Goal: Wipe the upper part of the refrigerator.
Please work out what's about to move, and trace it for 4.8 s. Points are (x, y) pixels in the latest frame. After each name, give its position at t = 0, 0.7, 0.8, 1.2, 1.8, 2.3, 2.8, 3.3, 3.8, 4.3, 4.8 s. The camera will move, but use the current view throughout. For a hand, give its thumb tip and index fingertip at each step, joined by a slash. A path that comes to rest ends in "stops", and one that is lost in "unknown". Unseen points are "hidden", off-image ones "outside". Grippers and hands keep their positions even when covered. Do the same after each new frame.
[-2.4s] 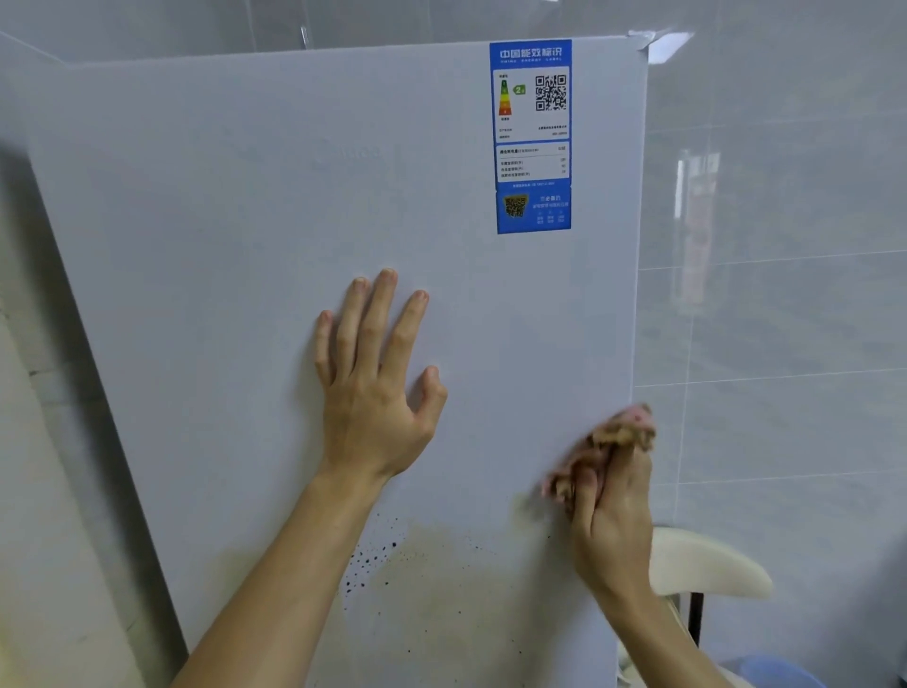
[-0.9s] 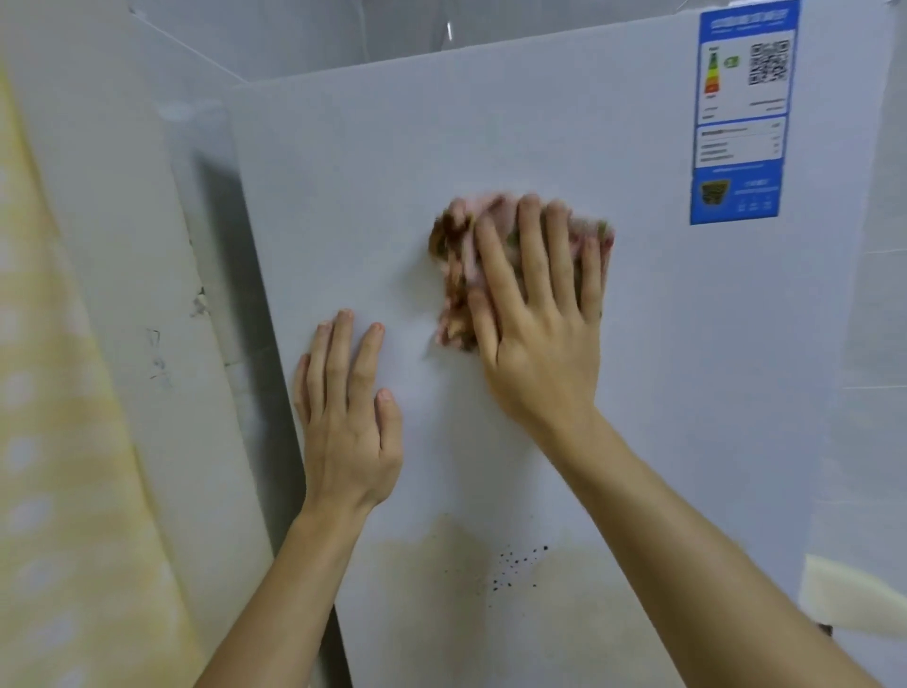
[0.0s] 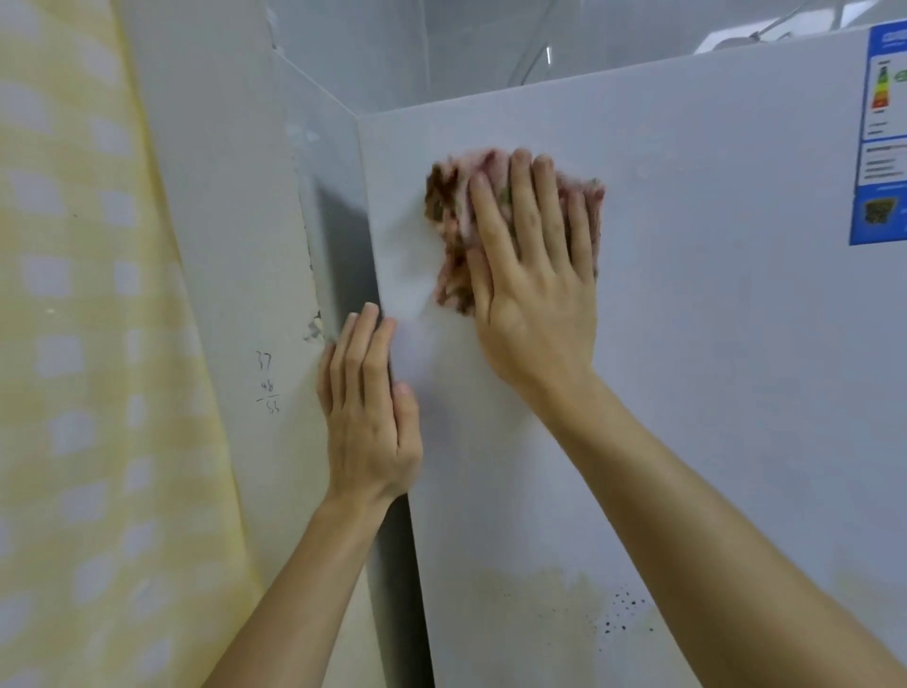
pink floral cleaning cloth: (496, 220) (430, 333) (430, 349) (515, 483) (643, 496) (778, 314) (821, 533) (887, 547) outside (900, 515) (884, 392)
left hand: (392, 378)/(382, 320) (366, 393)/(366, 335) (370, 391)/(365, 335) (456, 430)/(447, 385) (527, 417)/(506, 356) (598, 421)/(587, 355) (634, 455)/(620, 389) (635, 459)/(623, 389) (607, 473)/(598, 400) (624, 468)/(612, 391) (625, 467)/(612, 390)
right hand: (492, 240)/(500, 176) (427, 344)/(420, 285) (430, 367)/(427, 307) (550, 500)/(514, 453) (685, 530)/(645, 470) (807, 337)/(793, 287) (872, 546)/(821, 495) outside/(898, 521) outside outside/(899, 482) outside/(899, 360)

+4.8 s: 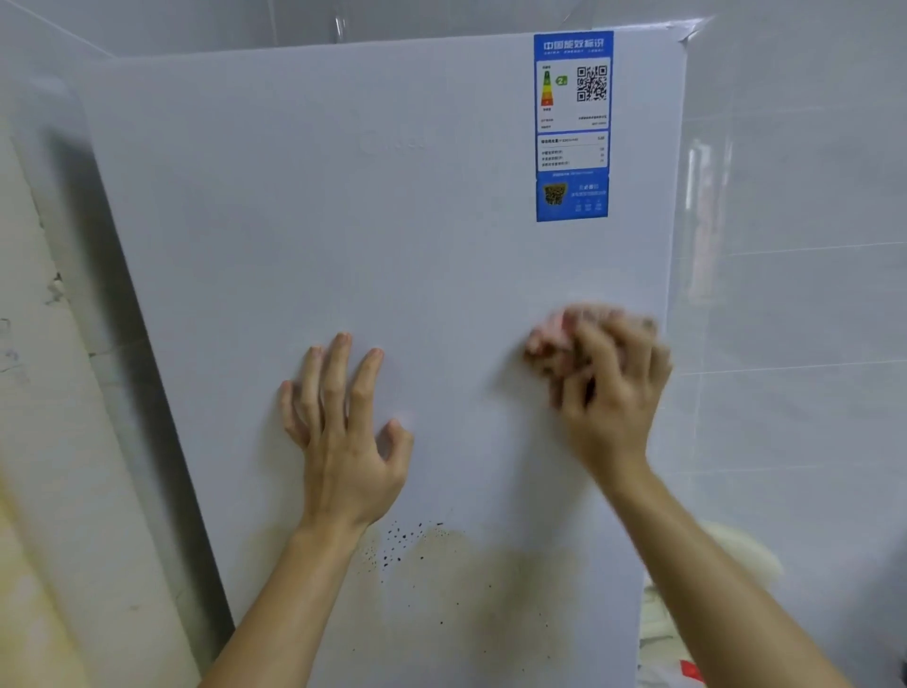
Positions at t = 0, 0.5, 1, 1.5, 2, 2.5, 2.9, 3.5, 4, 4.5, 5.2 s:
pink floral cleaning cloth: (574, 345) (509, 262) (391, 511) (320, 341) (276, 352) (253, 564) (340, 340) (376, 409) (410, 567) (475, 338) (528, 317)
left hand: (387, 419)/(368, 350) (363, 416)/(343, 354) (295, 418)/(278, 357) (225, 422)/(209, 351) (198, 422)/(187, 357) (188, 425)/(184, 370) (232, 432)/(203, 371) (265, 435)/(255, 372) (304, 431)/(285, 370) (357, 425)/(341, 364) (405, 427)/(391, 363)
right hand: (592, 363)/(581, 318) (519, 272)/(512, 237) (414, 514)/(386, 504) (350, 354)/(325, 329) (302, 350)/(287, 330) (267, 564)/(245, 565) (375, 351)/(353, 319) (397, 409)/(378, 396) (423, 565)/(405, 562) (510, 359)/(485, 326) (566, 345)/(544, 299)

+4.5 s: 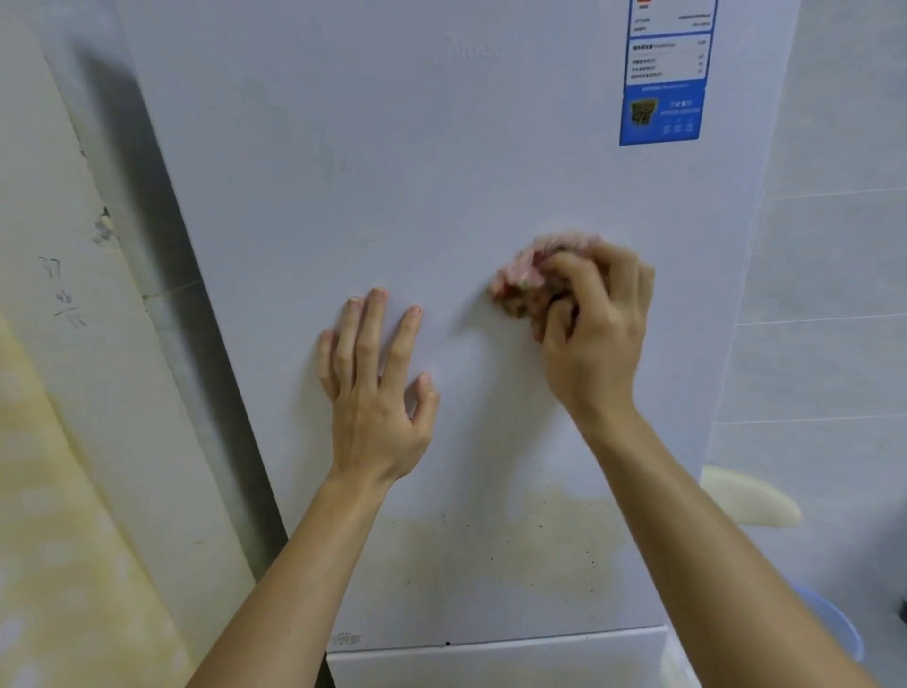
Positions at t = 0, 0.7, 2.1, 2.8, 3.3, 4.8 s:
pink floral cleaning cloth: (543, 278) (600, 256) (667, 290) (578, 374) (525, 496) (639, 494)
left hand: (416, 369)/(402, 306) (466, 371)/(453, 305) (503, 372)/(496, 305) (490, 374)/(478, 307) (445, 396)/(445, 317) (524, 388)/(516, 320)
right hand: (580, 300)/(554, 265) (640, 285)/(619, 235) (688, 298)/(686, 263) (594, 375)/(589, 345) (553, 497)/(530, 482) (658, 493)/(646, 476)

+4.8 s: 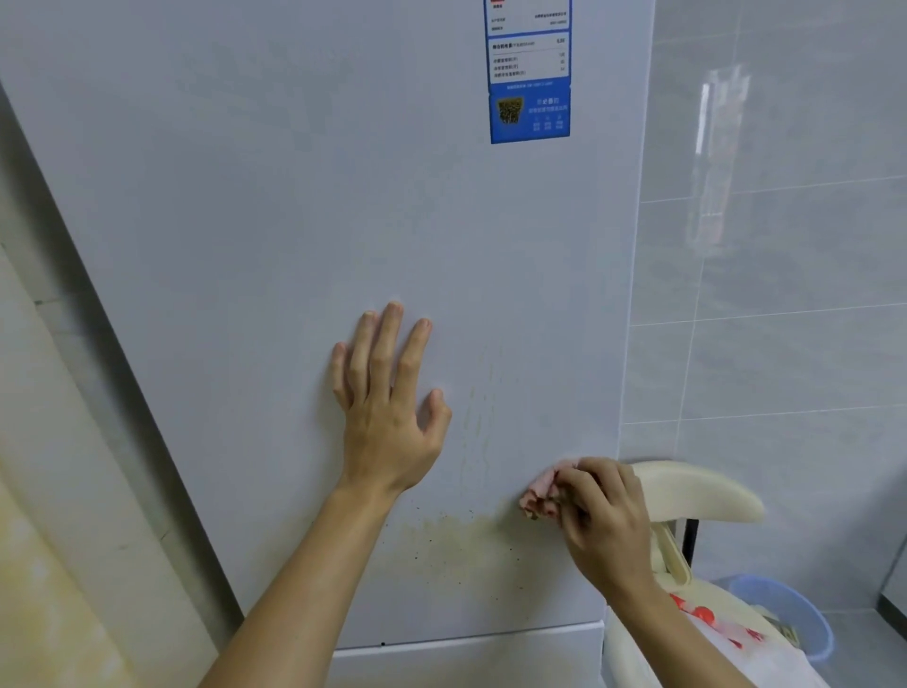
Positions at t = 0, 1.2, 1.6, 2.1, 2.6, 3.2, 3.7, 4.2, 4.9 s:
pink floral cleaning cloth: (553, 489) (449, 298) (393, 489) (304, 443) (260, 330) (227, 436) (173, 501) (249, 349) (378, 319)
left hand: (428, 386)/(412, 319) (324, 399)/(307, 325) (306, 402)/(284, 334) (217, 417)/(204, 339) (155, 424)/(151, 346) (142, 412)/(142, 348) (83, 405)/(71, 344) (129, 403)/(120, 344) (226, 409)/(198, 348)
right hand: (571, 488)/(559, 472) (484, 300)/(477, 274) (409, 479)/(401, 469) (336, 436)/(326, 423) (300, 330)/(283, 305) (252, 424)/(244, 414) (206, 497)/(191, 481) (289, 342)/(277, 324) (417, 320)/(399, 301)

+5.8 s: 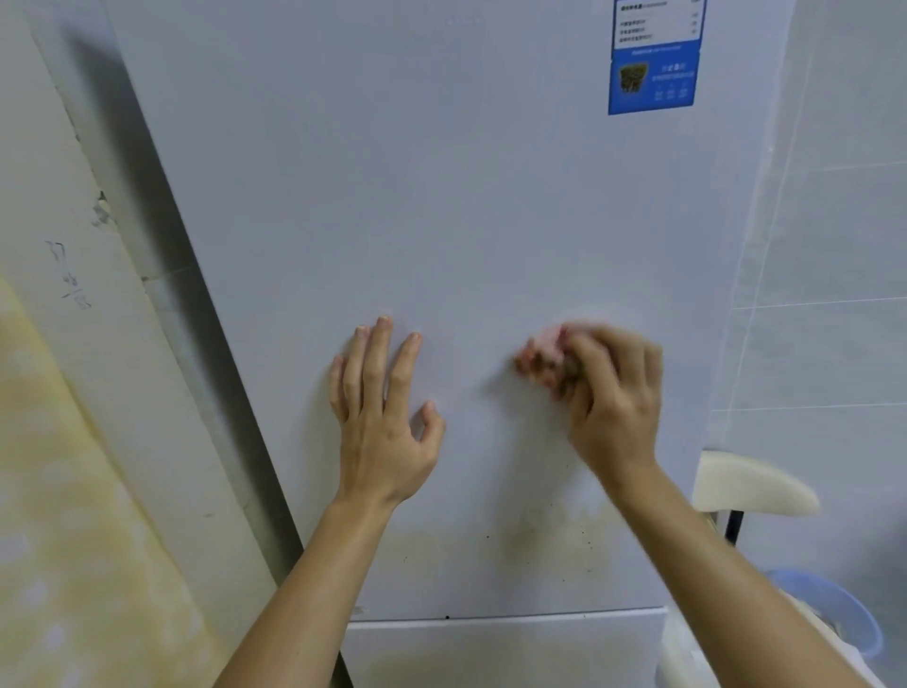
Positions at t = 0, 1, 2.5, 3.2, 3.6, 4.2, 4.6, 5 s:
pink floral cleaning cloth: (553, 359) (616, 545) (480, 451) (434, 473) (444, 481) (444, 481) (431, 483) (458, 469)
left hand: (422, 399)/(403, 332) (481, 406)/(475, 336) (505, 451)/(505, 453) (409, 426)/(435, 428) (437, 481)/(455, 458) (410, 422)/(445, 428) (382, 407)/(435, 417) (413, 392)/(469, 403)
right hand: (592, 353)/(577, 335) (647, 547)/(616, 528) (506, 445)/(487, 418) (475, 465)/(503, 424) (521, 417)/(519, 456) (559, 473)/(504, 504) (489, 431)/(502, 459) (495, 445)/(490, 437)

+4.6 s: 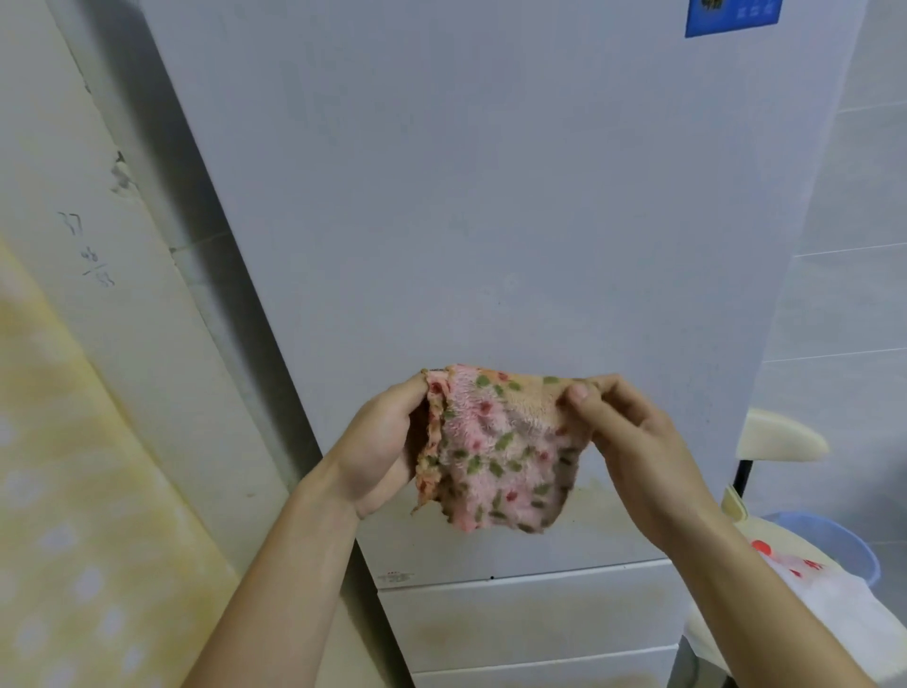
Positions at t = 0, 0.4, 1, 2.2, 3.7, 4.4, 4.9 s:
pink floral cleaning cloth: (502, 447) (528, 431) (606, 333) (542, 395) (640, 445) (707, 425) (760, 125)
left hand: (446, 372)/(496, 381) (476, 355)/(533, 363) (464, 330)/(492, 319) (401, 315)/(393, 262) (504, 355)/(498, 292) (551, 363)/(539, 294) (564, 363)/(563, 284)
right hand: (561, 390)/(571, 418) (569, 404)/(553, 397) (620, 308)/(626, 289) (526, 417)/(514, 371) (634, 468)/(620, 426) (695, 442)/(711, 392) (744, 158)/(787, 84)

